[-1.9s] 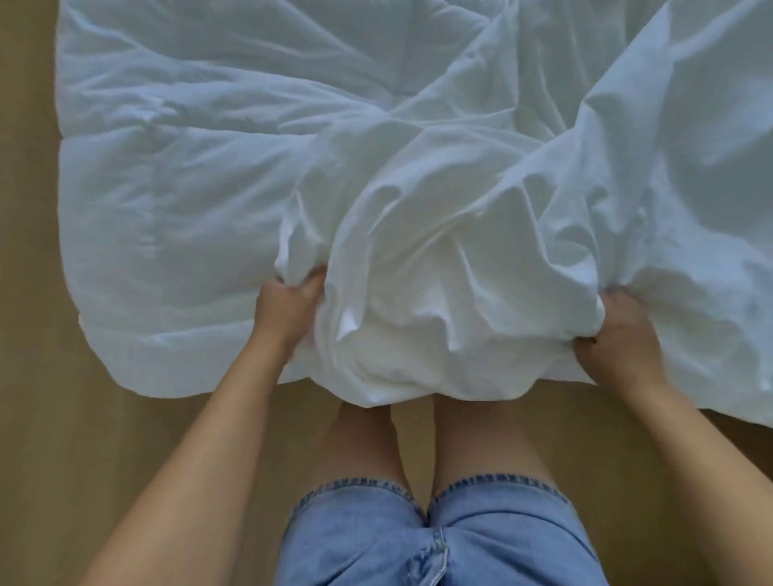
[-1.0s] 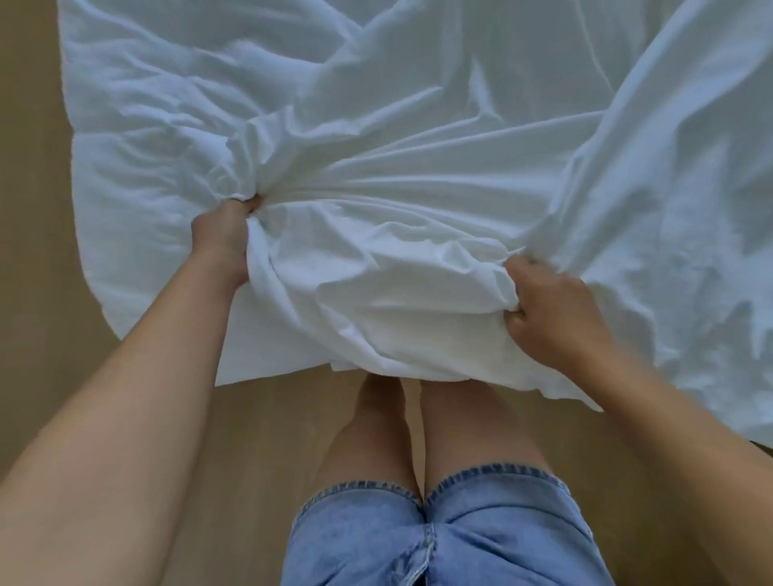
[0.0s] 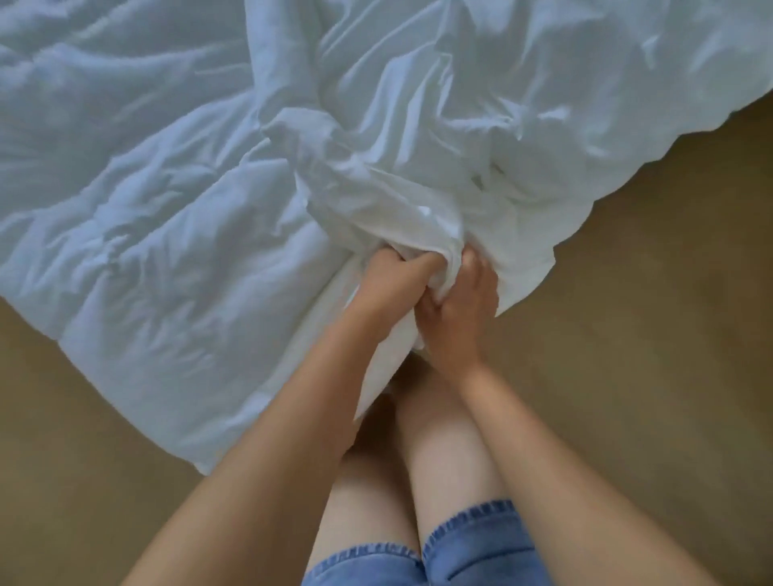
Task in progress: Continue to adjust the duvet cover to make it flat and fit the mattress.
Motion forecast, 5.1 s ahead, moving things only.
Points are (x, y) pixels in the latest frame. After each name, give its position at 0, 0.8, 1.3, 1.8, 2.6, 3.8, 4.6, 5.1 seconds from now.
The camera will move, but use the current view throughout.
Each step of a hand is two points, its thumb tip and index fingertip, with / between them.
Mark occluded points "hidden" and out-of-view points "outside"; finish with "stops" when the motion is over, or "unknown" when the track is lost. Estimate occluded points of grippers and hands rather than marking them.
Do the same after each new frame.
white duvet cover: (483, 109) (428, 102) (272, 173) (609, 111) stops
left hand: (437, 263)/(441, 252) (194, 265)/(205, 270) (112, 369)/(114, 377) outside outside outside outside outside
right hand: (422, 272)/(455, 253) (254, 314)/(267, 248) (196, 336)/(229, 294) outside outside outside outside outside

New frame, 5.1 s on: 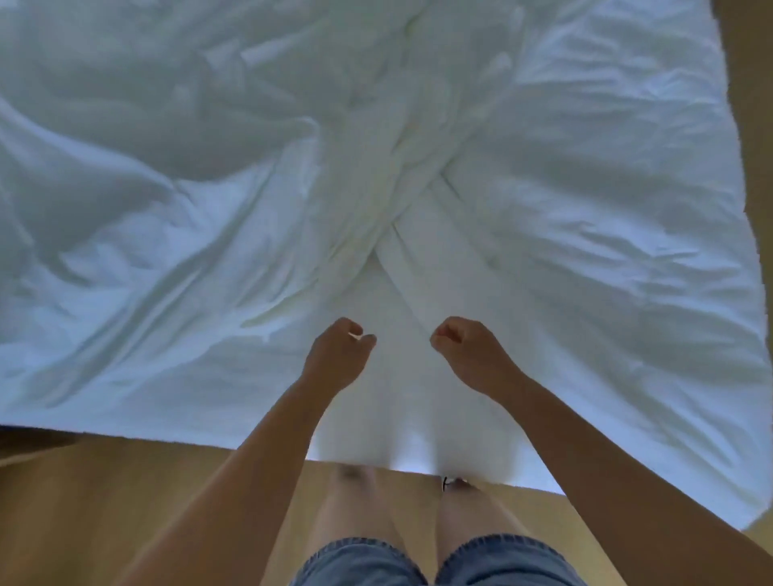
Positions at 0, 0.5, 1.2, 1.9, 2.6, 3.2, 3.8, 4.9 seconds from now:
white duvet cover: (217, 157) (277, 110) (280, 65) (278, 81) (268, 102) (284, 149) (326, 126) (431, 178)
left hand: (370, 336)/(362, 336) (360, 184)/(361, 175) (295, 125)/(294, 126) (352, 132)/(344, 143) (302, 174)/(308, 172) (245, 243)/(250, 218) (395, 232)/(389, 212) (464, 262)/(463, 253)
right hand: (434, 341)/(436, 349) (394, 217)/(402, 213) (345, 119)/(347, 137) (367, 189)/(360, 176) (358, 169)/(359, 176) (471, 244)/(459, 262) (449, 203)/(437, 220) (493, 306)/(490, 318)

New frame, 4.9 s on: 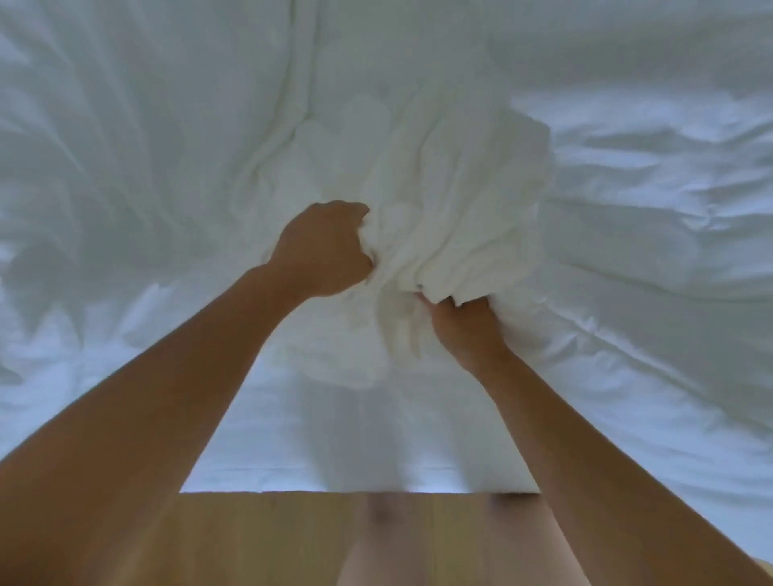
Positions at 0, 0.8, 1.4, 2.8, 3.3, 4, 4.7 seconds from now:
white duvet cover: (278, 157) (387, 203) (447, 222) (661, 213) outside (536, 148) outside
white quilted duvet: (652, 230) (652, 230) (652, 230) (674, 289) outside (698, 137) (217, 20)
left hand: (366, 253)/(359, 242) (547, 353)/(482, 292) (572, 377)/(554, 347) outside outside outside outside
right hand: (422, 298)/(424, 313) outside/(691, 238) (690, 345)/(691, 354) outside outside outside outside

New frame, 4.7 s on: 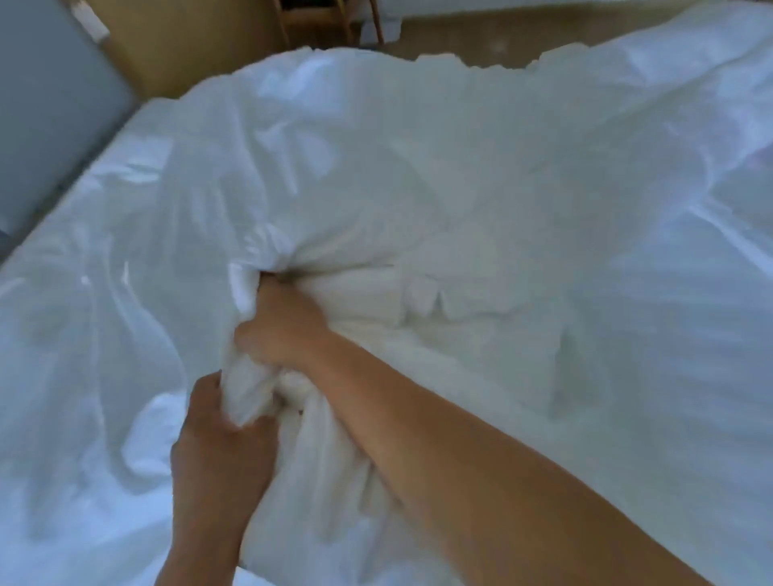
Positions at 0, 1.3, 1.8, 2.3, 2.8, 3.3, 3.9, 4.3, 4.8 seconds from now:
white duvet cover: (145, 314) (433, 503) (397, 485) (433, 514) (511, 496) (550, 499) (583, 443) (563, 425) (568, 350)
white quilted duvet: (435, 205) (474, 220) stops
white flat bed sheet: (652, 375) (652, 375) (652, 375) (652, 375) (652, 375) (652, 375) (652, 375) outside outside
left hand: (264, 406)/(242, 375) (699, 482)/(707, 475) (677, 562)/(693, 580) outside outside outside/(739, 325) outside outside outside
right hand: (237, 336)/(254, 293) (677, 382)/(681, 384) (686, 415)/(661, 372) (728, 380)/(765, 387) outside (746, 273)/outside outside outside outside

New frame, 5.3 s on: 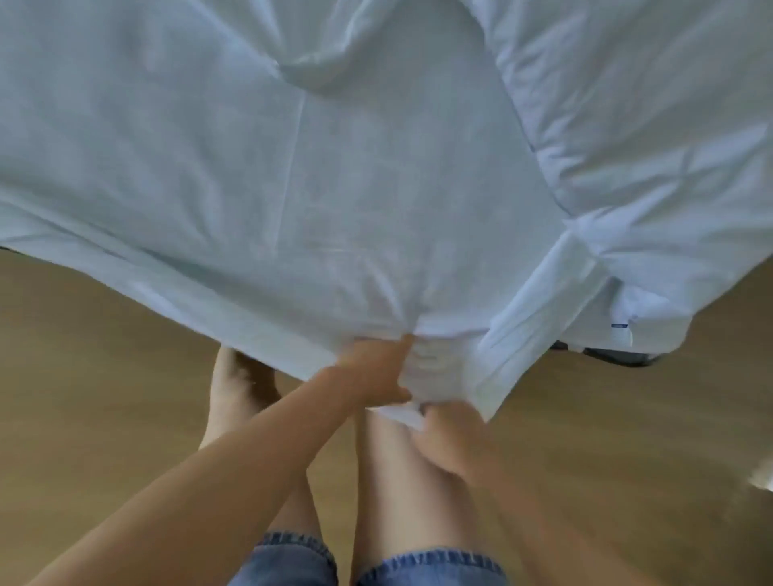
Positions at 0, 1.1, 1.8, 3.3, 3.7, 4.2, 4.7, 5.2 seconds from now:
white quilted duvet: (640, 133) (705, 203) outside (755, 65) outside outside outside outside
white flat bed sheet: (326, 205) (561, 224) (561, 224) (549, 271) (618, 18) stops
left hand: (412, 389)/(412, 331) (653, 349)/(706, 325) outside (698, 212)/(708, 188) (694, 237)/(764, 199) (580, 134)/outside outside outside
right hand: (411, 412)/(418, 408) (647, 371)/(659, 369) outside (674, 389)/(666, 391) (723, 247)/(706, 251) outside outside outside

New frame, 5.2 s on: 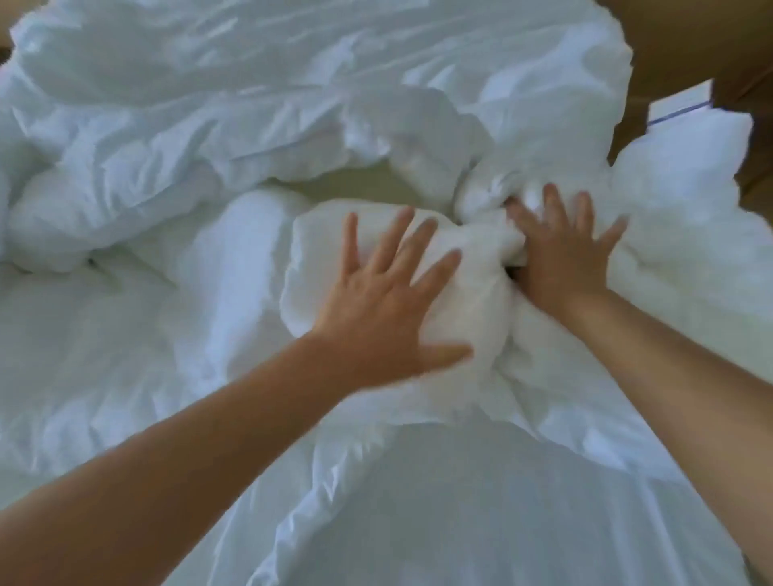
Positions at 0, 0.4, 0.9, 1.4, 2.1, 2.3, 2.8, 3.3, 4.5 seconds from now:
white duvet cover: (302, 495) (302, 495) (302, 495) (178, 544) outside outside (496, 582) outside outside
white quilted duvet: (374, 278) (411, 244) (406, 263) (349, 287) (386, 370) (427, 320) (523, 219) (464, 308) (332, 341)
left hand: (465, 339)/(453, 242) (394, 238)/(395, 183) (383, 254)/(383, 210) (384, 488)/(352, 445) (563, 473)/(525, 449) (519, 350)/(536, 378) (525, 208)/(559, 220) (538, 331)/(566, 366) outside
right hand: (505, 254)/(511, 199) (481, 230)/(506, 190) (487, 235)/(506, 194) (431, 469)/(389, 417) outside/(507, 580) outside/(506, 579) (496, 399)/(530, 385) (611, 525)/(627, 532) outside/(500, 581)

